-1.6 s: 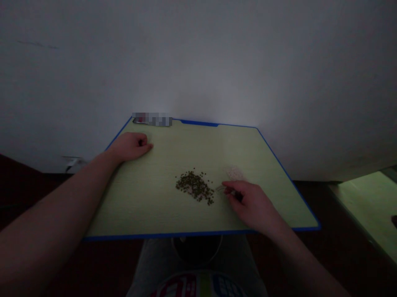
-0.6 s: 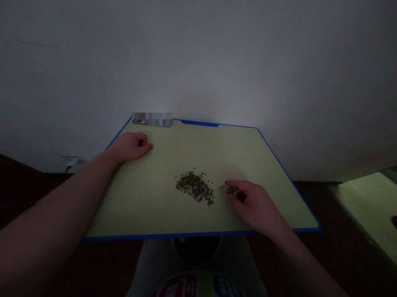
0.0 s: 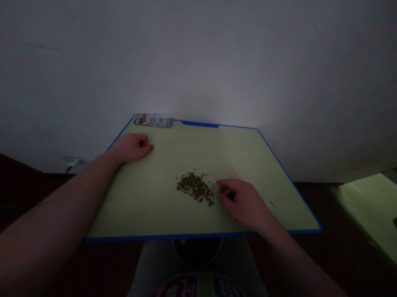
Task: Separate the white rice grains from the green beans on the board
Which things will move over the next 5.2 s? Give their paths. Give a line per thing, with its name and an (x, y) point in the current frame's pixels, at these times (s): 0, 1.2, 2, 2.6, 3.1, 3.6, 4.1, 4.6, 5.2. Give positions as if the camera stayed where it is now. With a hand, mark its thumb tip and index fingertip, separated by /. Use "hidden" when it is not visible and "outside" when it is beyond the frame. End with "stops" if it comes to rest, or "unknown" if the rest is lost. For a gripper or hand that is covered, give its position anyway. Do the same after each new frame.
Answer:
clear plastic protractor: (218, 190) (231, 177) (201, 171) (220, 193) (224, 202) (217, 204) (213, 200) (208, 214) (203, 208)
right hand: (224, 193)/(215, 182) (234, 180)/(226, 172) (207, 169)/(199, 166) (226, 196)/(220, 190) (231, 204)/(224, 199) (223, 205)/(214, 198) (219, 203)/(208, 196) (218, 214)/(206, 214) (213, 210)/(199, 205)

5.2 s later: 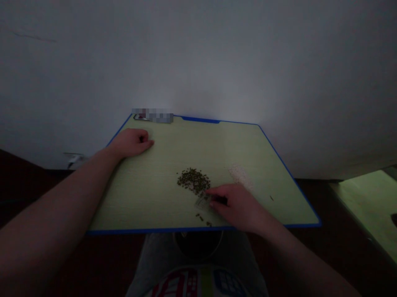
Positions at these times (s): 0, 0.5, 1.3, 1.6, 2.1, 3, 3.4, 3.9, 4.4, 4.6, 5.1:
clear plastic protractor: (203, 202) (206, 216) (186, 216) (196, 218) (204, 219) (222, 192) (225, 198) (228, 193) (226, 195) (223, 198) (220, 195)
right hand: (213, 204)/(200, 199) (215, 217)/(202, 211) (197, 210)/(180, 208) (206, 211)/(190, 209) (213, 214)/(199, 211) (232, 190)/(220, 185) (236, 198)/(224, 192) (238, 191)/(228, 185) (237, 195)/(225, 188) (234, 197)/(221, 192) (232, 194)/(219, 189)

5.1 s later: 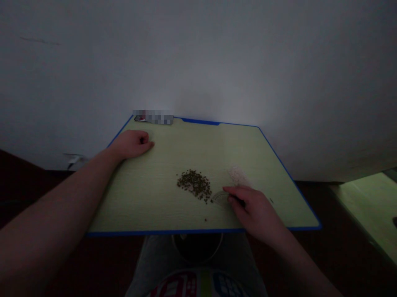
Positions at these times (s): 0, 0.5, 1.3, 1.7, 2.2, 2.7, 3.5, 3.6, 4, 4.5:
clear plastic protractor: (220, 197) (222, 197) (230, 196) (229, 192) (228, 199) (224, 196) (233, 189) (229, 193) (221, 188) (224, 183)
right hand: (231, 196)/(219, 191) (231, 196)/(221, 189) (240, 198)/(230, 190) (238, 192)/(229, 186) (238, 199)/(227, 193) (234, 196)/(224, 189) (241, 191)/(232, 184) (238, 193)/(228, 186) (229, 189)/(220, 181) (230, 185)/(224, 177)

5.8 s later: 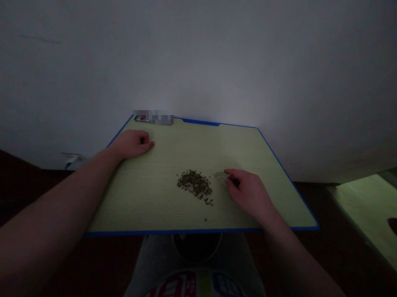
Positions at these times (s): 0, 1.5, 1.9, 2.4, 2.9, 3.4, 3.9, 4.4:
clear plastic protractor: (222, 178) (218, 184) (221, 190) (218, 198) (206, 201) (207, 218) (204, 214) (199, 220)
right hand: (228, 179)/(221, 172) (227, 184)/(218, 177) (230, 190)/(220, 184) (229, 198)/(218, 192) (216, 197)/(203, 194) (217, 213)/(203, 210) (214, 211)/(201, 207) (209, 214)/(195, 211)

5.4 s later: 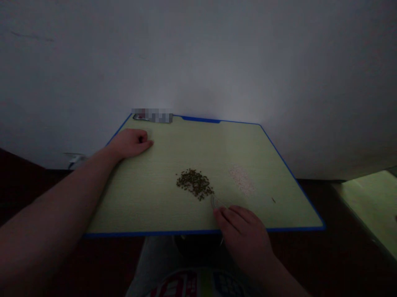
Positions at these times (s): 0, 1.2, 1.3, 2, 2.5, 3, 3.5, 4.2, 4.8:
clear plastic protractor: (214, 203) (217, 197) (221, 193) (218, 197) (217, 192) (218, 201) (212, 203) (211, 204) (215, 201)
right hand: (229, 221)/(212, 212) (230, 208)/(216, 204) (232, 204)/(219, 200) (229, 205)/(219, 204) (228, 196)/(218, 195) (231, 209)/(221, 209) (225, 212)/(213, 210) (224, 215)/(209, 211) (227, 213)/(215, 208)

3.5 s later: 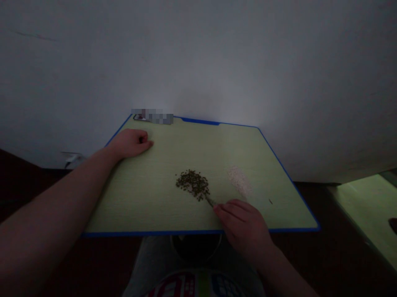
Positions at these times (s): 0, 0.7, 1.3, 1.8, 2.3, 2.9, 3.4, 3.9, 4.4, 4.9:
clear plastic protractor: (212, 203) (210, 204) (214, 201) (222, 187) (219, 178) (230, 178) (220, 189) (229, 205) (219, 200) (214, 198)
right hand: (224, 212)/(213, 210) (223, 215)/(209, 211) (226, 213)/(214, 208) (230, 197)/(219, 193) (224, 183)/(217, 181) (236, 182)/(228, 178) (229, 192)/(224, 188) (237, 205)/(233, 201) (228, 199)/(222, 196) (222, 197)/(216, 194)

